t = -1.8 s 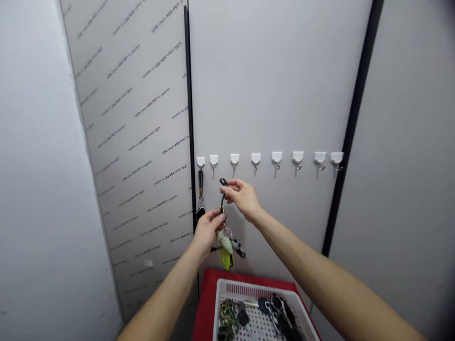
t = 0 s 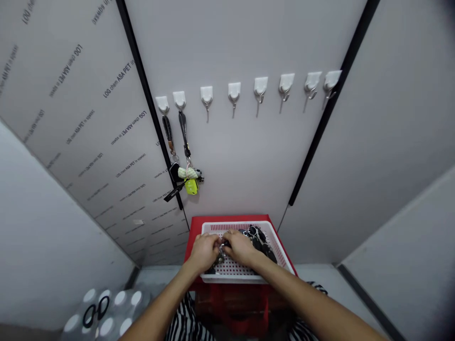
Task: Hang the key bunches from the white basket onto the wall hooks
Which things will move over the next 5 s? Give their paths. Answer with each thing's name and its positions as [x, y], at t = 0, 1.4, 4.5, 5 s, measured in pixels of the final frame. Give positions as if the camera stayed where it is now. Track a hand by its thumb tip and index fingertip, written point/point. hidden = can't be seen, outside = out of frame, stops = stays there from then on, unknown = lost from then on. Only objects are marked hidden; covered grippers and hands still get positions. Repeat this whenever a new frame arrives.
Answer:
key bunch with gold charm and rings: [222, 250] [225, 191] [209, 137] [209, 137]
key bunch with silver clip and dark key: hidden hidden [251, 253] [232, 246]
left hand: [215, 247]/[220, 245] [224, 187]/[226, 185] [247, 248]/[239, 243] [229, 237]/[227, 234]
right hand: [225, 247]/[223, 245] [221, 176]/[217, 172] [264, 243]/[254, 234] [237, 243]/[227, 234]

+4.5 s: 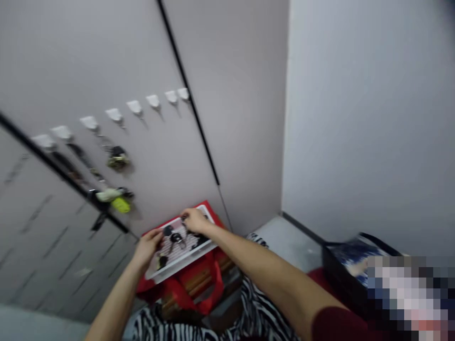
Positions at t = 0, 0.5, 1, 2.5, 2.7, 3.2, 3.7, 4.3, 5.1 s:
key bunch with silver clip and dark key: [173, 235] [151, 236] [131, 229] [116, 161] [122, 150] [130, 155] stops
small bunch of black-headed keys: hidden hidden hidden hidden hidden hidden [178, 245] [153, 220] [144, 194]
left hand: [166, 232]/[164, 233] [143, 231]/[146, 230] [116, 225]/[123, 224] [117, 152]/[121, 154] [125, 149]/[125, 146] [153, 189]/[152, 182] [176, 251]/[177, 244] [154, 222]/[153, 220] [143, 186]/[144, 189]
right hand: [185, 222]/[179, 220] [155, 233]/[149, 230] [132, 242]/[134, 236] [103, 140]/[109, 139] [110, 133]/[114, 132] [144, 161]/[145, 159] [190, 240]/[186, 242] [159, 223]/[159, 224] [147, 187]/[147, 190]

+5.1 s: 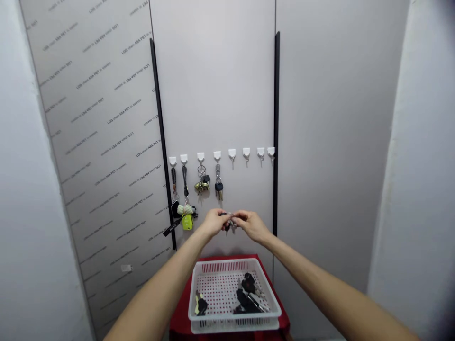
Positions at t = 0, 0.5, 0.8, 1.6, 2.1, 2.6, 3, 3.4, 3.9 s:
small bunch of black-headed keys: [230, 224] [232, 168] [232, 173] stops
bunch of several black-headed keys: [248, 300] [248, 300] [248, 300] [243, 295] [239, 272] [237, 264] [244, 197] [248, 167] hidden
left hand: [230, 216]/[230, 219] [230, 176]/[232, 168] [229, 182]/[230, 176] [243, 307]/[241, 294] [243, 284]/[243, 271] [236, 260]/[240, 265] [238, 203]/[238, 193] [240, 178]/[241, 168] [244, 194]/[246, 186]
right hand: [233, 218]/[231, 220] [236, 161]/[237, 162] [237, 168]/[236, 167] [251, 295]/[245, 298] [240, 262]/[240, 265] [239, 252]/[240, 257] [245, 189]/[245, 191] [249, 162]/[250, 163] unknown

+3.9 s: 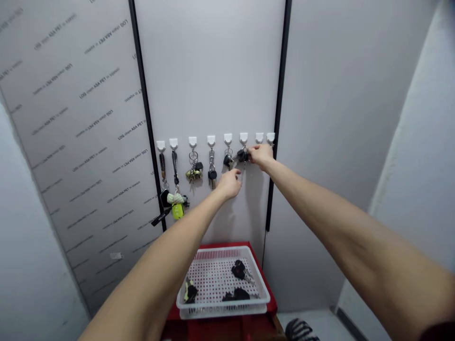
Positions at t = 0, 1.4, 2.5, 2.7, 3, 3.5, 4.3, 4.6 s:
bunch of round black-headed keys: [237, 295] [231, 275] [260, 156] stops
black-headed keys on a ring: [240, 270] [240, 270] [240, 270] [240, 270] [240, 270] [228, 282] [250, 179] [275, 155]
left hand: [239, 182]/[241, 174] [225, 262]/[226, 258] [250, 197]/[252, 191] [238, 218]/[240, 212] [227, 265]/[230, 260] [225, 279]/[226, 263] [250, 187]/[250, 180] [275, 168]/[274, 158]

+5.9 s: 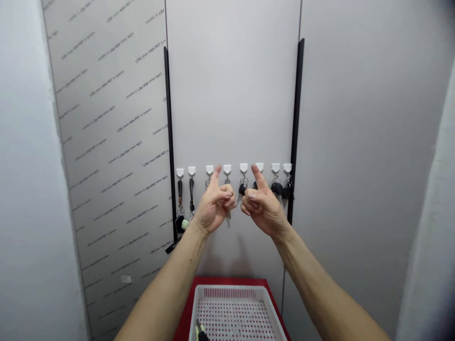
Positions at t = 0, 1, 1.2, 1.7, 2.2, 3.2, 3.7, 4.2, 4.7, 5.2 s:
black key fob with black and brown strap: [181, 207] [192, 203] [194, 201] [211, 221] [223, 246] [251, 304] stops
key bunch with neon yellow tag and charm: [188, 220] [189, 220] [189, 220] [207, 233] [212, 248] [227, 294] stops
key bunch with gold charm and rings: [208, 184] [208, 184] [208, 184] [211, 192] [221, 225] [248, 314] stops
key bunch with silver clip and dark key: [228, 208] [236, 174] [227, 181] [230, 182] [232, 159] [236, 302] hidden hidden hidden hidden
small bunch of black-headed keys: [243, 188] [243, 188] [243, 188] [243, 188] [243, 188] [243, 188] [242, 185] [246, 175] [257, 190] [243, 246]
bunch of several black-headed keys: [257, 185] [257, 185] [257, 185] [257, 185] [257, 185] [257, 185] [259, 181] [266, 168] [270, 178] [273, 186]
right hand: [252, 195]/[253, 166] [239, 168]/[236, 173] [229, 166]/[228, 167] [229, 175]/[225, 173] [230, 150]/[227, 149] [259, 232]/[253, 228] [265, 179]/[262, 180] [269, 161]/[269, 163] [267, 167]/[272, 170] [279, 185]/[280, 185]

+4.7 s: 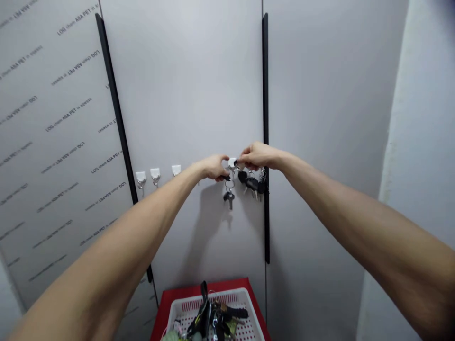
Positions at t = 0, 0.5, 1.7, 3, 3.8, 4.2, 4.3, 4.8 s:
small bunch of black-headed keys: [228, 189] [215, 256] hidden hidden hidden hidden hidden hidden
bunch of several black-headed keys: [242, 174] [247, 183] hidden hidden hidden hidden hidden hidden
bunch of round black-headed keys: [252, 185] [252, 185] [247, 191] [208, 320] hidden hidden hidden hidden
black-headed keys on a ring: [263, 186] [263, 186] [263, 186] [262, 165] [223, 271] [199, 335] stops
left hand: [232, 177]/[233, 163] [215, 252]/[219, 254] [254, 189]/[253, 186] [195, 339]/[204, 319] [192, 298]/[195, 289] [181, 270]/[182, 280] [170, 235]/[173, 258] [160, 198]/[164, 231]
right hand: [236, 164]/[240, 167] [251, 182]/[253, 181] [245, 173]/[244, 175] [270, 162]/[270, 166] [230, 251]/[234, 259] [203, 254]/[211, 270] [201, 220]/[206, 243] [199, 195]/[198, 225]

